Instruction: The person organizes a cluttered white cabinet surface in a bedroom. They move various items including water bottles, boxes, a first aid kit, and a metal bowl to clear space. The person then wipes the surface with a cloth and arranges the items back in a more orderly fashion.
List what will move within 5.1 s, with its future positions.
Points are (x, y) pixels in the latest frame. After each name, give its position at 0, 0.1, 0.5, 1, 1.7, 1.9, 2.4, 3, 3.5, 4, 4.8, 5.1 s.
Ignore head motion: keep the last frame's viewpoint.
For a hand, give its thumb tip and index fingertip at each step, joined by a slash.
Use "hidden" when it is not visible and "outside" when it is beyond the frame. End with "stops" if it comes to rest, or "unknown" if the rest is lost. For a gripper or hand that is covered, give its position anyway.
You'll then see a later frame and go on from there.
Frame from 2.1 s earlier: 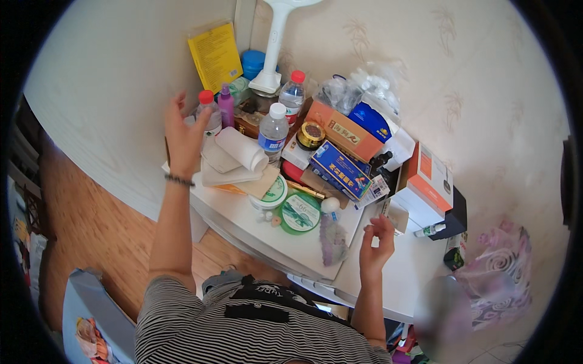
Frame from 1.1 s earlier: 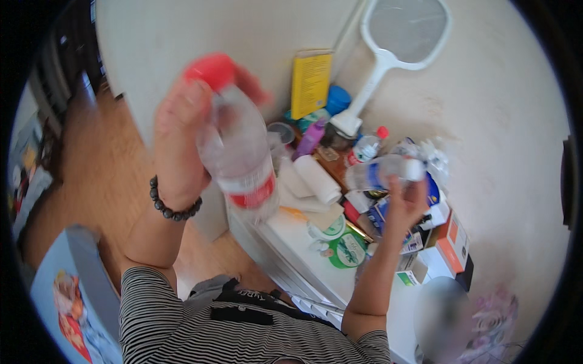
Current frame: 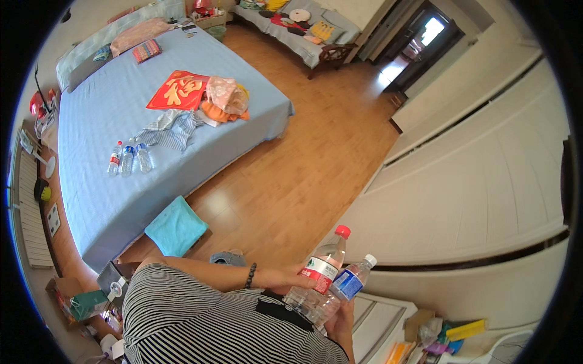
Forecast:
clear water bottle with red cap and red label: (319, 270) (311, 251) (264, 190) (191, 165) (195, 134) (195, 134) (195, 134) (192, 121) (158, 134) (158, 134) (158, 134) hidden
clear water bottle with white cap and blue label: (343, 288) (334, 262) (271, 171) (205, 148) (146, 152) (147, 150) (147, 150) (147, 150) (147, 150) (147, 150) (147, 150) hidden
teal paper gift bag: (88, 305) (88, 305) (88, 305) (88, 305) (88, 305) (88, 305) (88, 305) (88, 305) (88, 305) (88, 305) (86, 308) (85, 291)
left hand: (318, 284)/(332, 266) (306, 254)/(323, 247) (251, 179)/(270, 186) (178, 163)/(200, 154) (169, 160)/(162, 161) (167, 163)/(162, 163) (219, 239)/(217, 243) (284, 240)/(285, 244) (293, 251)/(296, 253) (298, 253)/(298, 261) outside outside
right hand: (344, 300)/(341, 280) (329, 282)/(329, 261) (268, 200)/(287, 175) (257, 154)/(256, 153) (221, 146)/(222, 149) (223, 142)/(223, 145) (211, 147)/(205, 142) (188, 128)/(184, 125) (202, 179)/(195, 179) (188, 225)/(182, 226) (105, 315)/(87, 295) (89, 297)/(78, 285)

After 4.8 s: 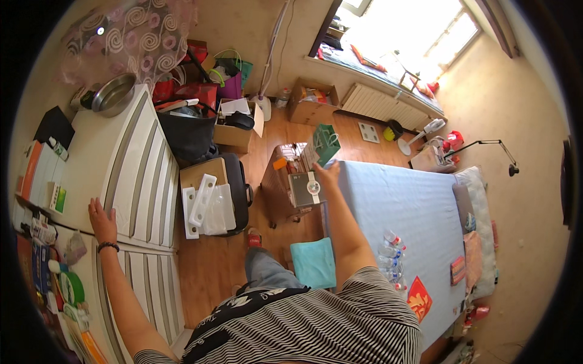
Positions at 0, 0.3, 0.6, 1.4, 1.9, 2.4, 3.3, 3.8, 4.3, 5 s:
teal paper gift bag: (324, 146) (330, 150) (324, 154) (151, 80) (73, 102) (76, 97) (62, 107) stops
flat dark gray gift box with white band: (309, 188) (309, 188) (309, 188) (309, 188) (309, 188) (309, 188) (309, 188) (309, 188) (314, 195) (278, 130)
left hand: (109, 212)/(97, 199) (113, 221)/(94, 202) (116, 226)/(93, 206) (113, 213)/(99, 201) (121, 209)/(102, 196) (126, 210)/(106, 198) (119, 214)/(103, 201) (91, 192)/(85, 185) (84, 205)/(79, 202) (102, 187)/(95, 182)
right hand: (312, 165)/(334, 159) (326, 153)/(338, 149) (323, 155)/(331, 148) (174, 69)/(176, 59) (74, 98)/(80, 91) (76, 90)/(84, 84) (75, 140)/(74, 127) (231, 208)/(230, 205) (306, 207)/(303, 215) (289, 150)/(283, 143)

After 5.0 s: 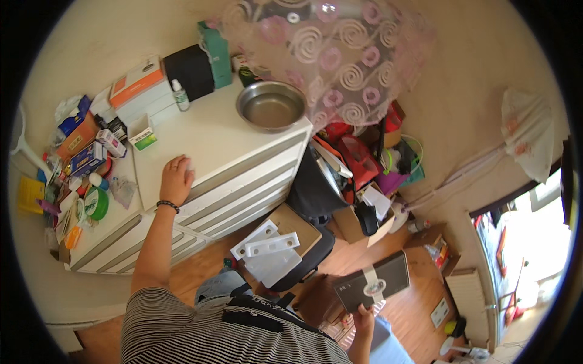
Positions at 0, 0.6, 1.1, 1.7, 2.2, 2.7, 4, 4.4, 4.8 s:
flat dark gray gift box with white band: (373, 283) (141, 128) (124, 76) (148, 60) (183, 94) (142, 81) (160, 56) (167, 81) (183, 138)
white and orange product box: (137, 81) (137, 81) (137, 81) (137, 81) (145, 76) (140, 62) (127, 67) (127, 65) (142, 75)
left hand: (190, 172)/(188, 160) (206, 176)/(202, 157) (185, 213)/(185, 191) (140, 160)/(141, 146) (141, 96)/(140, 71) (130, 80)/(131, 62) (118, 89)/(118, 66) (119, 90)/(122, 66) (145, 96)/(145, 75)
right hand: (359, 305)/(364, 293) (188, 161)/(194, 148) (152, 75)/(156, 79) (172, 65)/(176, 67) (214, 108)/(219, 106) (177, 98)/(184, 96) (183, 63)/(184, 70) (209, 93)/(210, 93) (224, 151)/(227, 157)

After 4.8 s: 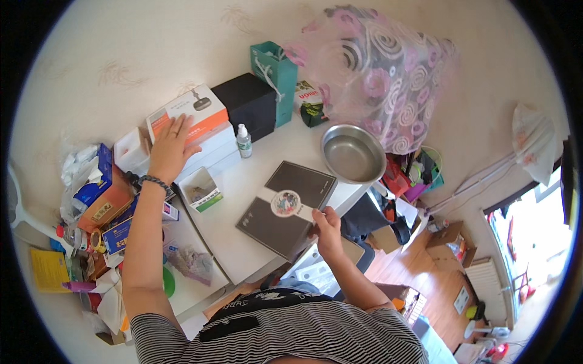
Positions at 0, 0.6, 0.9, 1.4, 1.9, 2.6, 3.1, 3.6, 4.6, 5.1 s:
flat dark gray gift box with white band: (287, 208) (284, 192) (288, 191) (286, 191) (285, 197) (278, 202) (281, 202) (283, 198) stops
small spray bottle with green label: (244, 141) (235, 155) (231, 163) (224, 175) (215, 169) stops
left hand: (194, 144)/(191, 117) (246, 143)/(246, 144) (243, 152)/(242, 152) (218, 168)/(218, 168) (260, 189)/(259, 174) (252, 197)/(248, 182) (255, 201)/(252, 182) (256, 196)/(254, 179) (218, 165)/(209, 151) (215, 168)/(208, 155)
right hand: (315, 208)/(314, 212) (307, 203)/(304, 206) (309, 203)/(307, 207) (308, 204)/(306, 207) (308, 207)/(304, 208) (306, 211)/(310, 200) (311, 210)/(315, 199) stops

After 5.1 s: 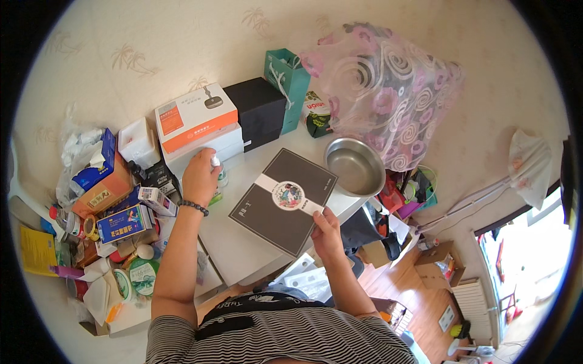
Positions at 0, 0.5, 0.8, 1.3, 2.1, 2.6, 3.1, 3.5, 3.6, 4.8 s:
flat dark gray gift box with white band: (284, 200) (279, 188) (278, 192) (285, 202) (267, 181) (221, 109) (194, 111) (194, 110) (194, 110) (198, 108)
left hand: (218, 168)/(212, 154) (233, 165)/(225, 153) (226, 167)/(221, 156) (254, 200)/(254, 193) (229, 179)/(234, 167) (157, 174)/(152, 159) (171, 164)/(156, 146) (172, 163)/(154, 141) (172, 163)/(155, 140) (194, 187)/(192, 170)
right hand: (315, 211)/(312, 204) (315, 203)/(306, 194) (311, 203)/(304, 196) (319, 202)/(309, 193) (309, 204)/(301, 184) (229, 137)/(229, 134) (240, 100)/(242, 97) (238, 108)/(246, 100) (238, 110)/(246, 102) (249, 185)/(248, 180)

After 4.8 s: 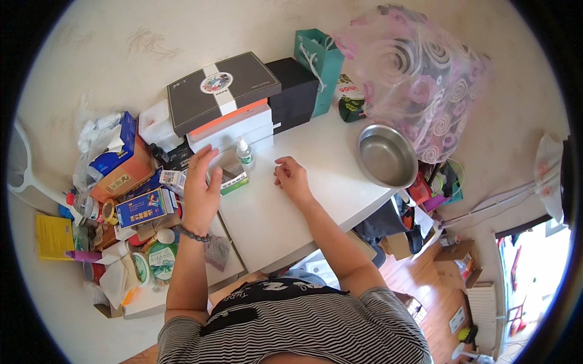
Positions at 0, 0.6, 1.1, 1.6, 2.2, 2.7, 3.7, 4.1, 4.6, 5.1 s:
small open white and green carton: (230, 173) (230, 173) (230, 173) (232, 186) (313, 59) (288, 54) (252, 61) stops
slim white and purple carton: (173, 181) (173, 181) (173, 181) (173, 181) (173, 181) (173, 181) (173, 181) (183, 179) (267, 200) (260, 196)
left hand: (219, 171)/(217, 153) (243, 265)/(247, 254) (230, 262)/(226, 247) (228, 261)/(225, 246) (227, 261)/(224, 246) (227, 261)/(224, 246) (232, 260)/(226, 245) (234, 259)/(227, 243) (224, 273)/(219, 256) (140, 220)/(123, 191)
right hand: (277, 169)/(276, 164) (282, 170)/(280, 165) (252, 190)/(247, 172) (255, 197)/(254, 190) (332, 71)/(331, 65) (297, 61)/(297, 54) (226, 163)/(216, 138) (190, 185)/(182, 160) (267, 184)/(267, 170) (186, 203)/(188, 182)

